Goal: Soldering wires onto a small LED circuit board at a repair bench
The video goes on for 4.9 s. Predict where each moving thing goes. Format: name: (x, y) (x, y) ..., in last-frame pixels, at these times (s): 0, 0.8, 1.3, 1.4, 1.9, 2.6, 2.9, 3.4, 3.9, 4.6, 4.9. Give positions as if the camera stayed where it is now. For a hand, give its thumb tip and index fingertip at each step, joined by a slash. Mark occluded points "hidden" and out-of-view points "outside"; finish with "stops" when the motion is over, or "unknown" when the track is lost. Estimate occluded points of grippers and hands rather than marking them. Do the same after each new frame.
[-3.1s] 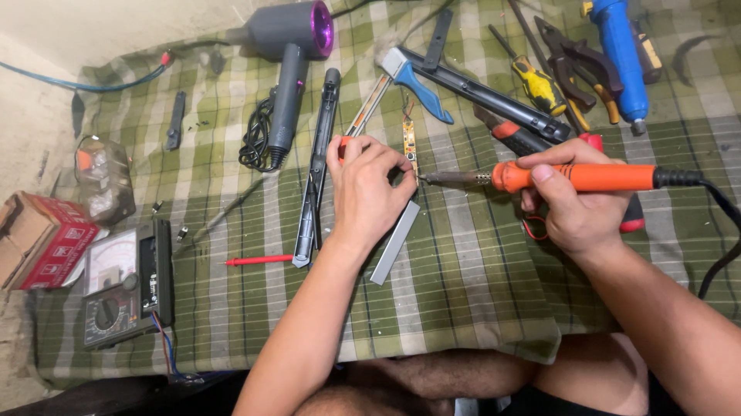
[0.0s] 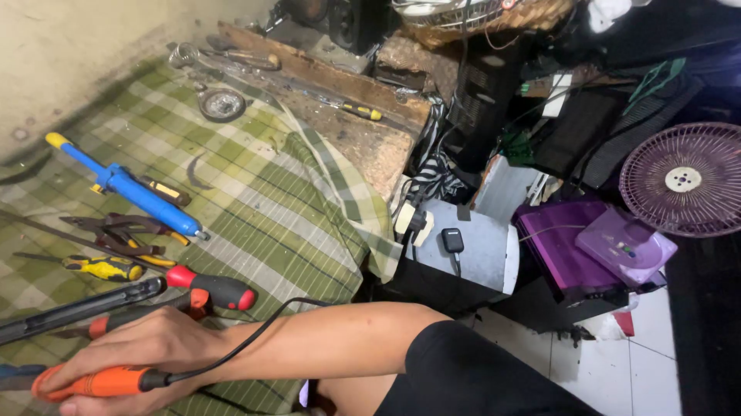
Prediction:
orange soldering iron: (64, 381) (64, 380) (92, 363) (137, 339) (142, 335) (131, 347) (128, 350) (131, 354) (132, 352) (130, 348) (135, 337)
right hand: (147, 352)/(119, 338) (154, 347)/(122, 344) (133, 350)/(95, 355) (130, 349)/(105, 351) (127, 326)/(134, 331) (111, 340)/(121, 345) (109, 344)/(118, 349) (116, 350)/(120, 354) (115, 350)/(121, 353) (113, 341)/(120, 347) (118, 330)/(123, 336)

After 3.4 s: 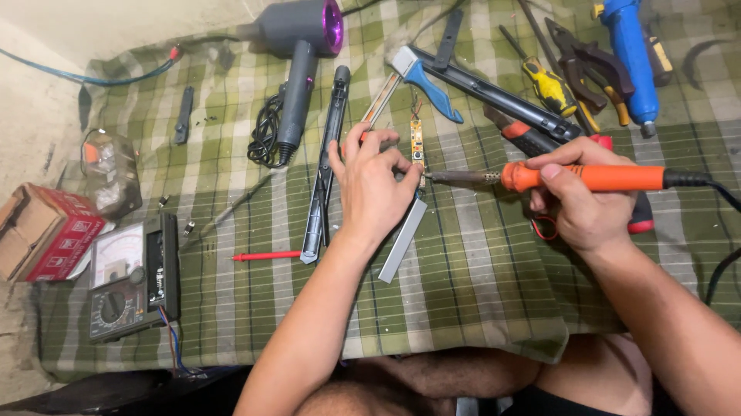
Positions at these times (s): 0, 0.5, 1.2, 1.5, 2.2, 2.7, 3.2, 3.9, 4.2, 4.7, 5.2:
orange soldering iron: (548, 177) (549, 176) (554, 173) (562, 167) (559, 168) (547, 172) stops
right hand: (546, 164)/(538, 169) (546, 163)/(538, 168) (556, 156)/(545, 164) (564, 151)/(552, 158) (560, 153)/(550, 157) (547, 155)/(537, 162) (544, 157)/(533, 161) stops

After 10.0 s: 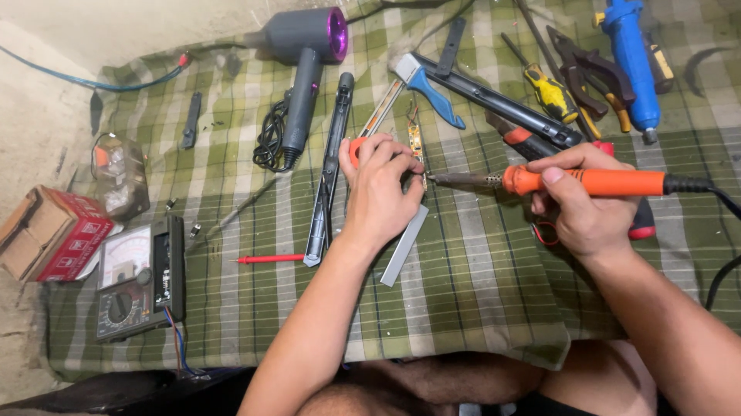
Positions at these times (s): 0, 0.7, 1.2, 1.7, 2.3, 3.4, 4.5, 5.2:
orange soldering iron: (549, 181) (561, 177) (560, 178) (559, 178) (557, 192) (563, 188) (553, 187) (553, 188)
left hand: (417, 178)/(419, 175) (424, 192)/(419, 175) (424, 192)/(419, 175) (424, 191)/(419, 175) (424, 190)/(420, 175) (424, 192)/(417, 174) (421, 184)/(417, 176) (421, 184)/(418, 176)
right hand: (548, 166)/(538, 170) (566, 162)/(552, 168) (563, 164)/(550, 168) (563, 163)/(549, 169) (549, 180)/(544, 177) (561, 176)/(550, 172) (553, 177)/(543, 173) (551, 177)/(542, 172)

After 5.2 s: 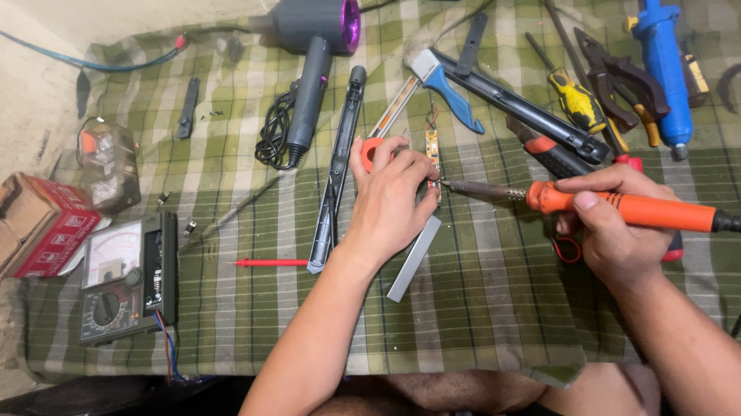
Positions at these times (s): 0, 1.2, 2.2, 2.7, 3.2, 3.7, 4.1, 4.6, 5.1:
orange soldering iron: (580, 203) (576, 203) (579, 205) (580, 204) (585, 204) (586, 204) (588, 205) (599, 202) (663, 166)
left hand: (436, 190)/(434, 181) (435, 192)/(436, 180) (430, 191)/(436, 180) (429, 192)/(435, 181) (427, 193)/(435, 184) (431, 192)/(434, 184) (429, 196)/(429, 179) (430, 195)/(431, 179) (447, 201)/(420, 182)
right hand: (580, 192)/(568, 185) (576, 193)/(565, 185) (576, 192)/(565, 189) (579, 192)/(567, 188) (586, 194)/(571, 188) (587, 194)/(573, 188) (587, 195)/(572, 188) (601, 193)/(589, 185) (680, 167)/(670, 148)

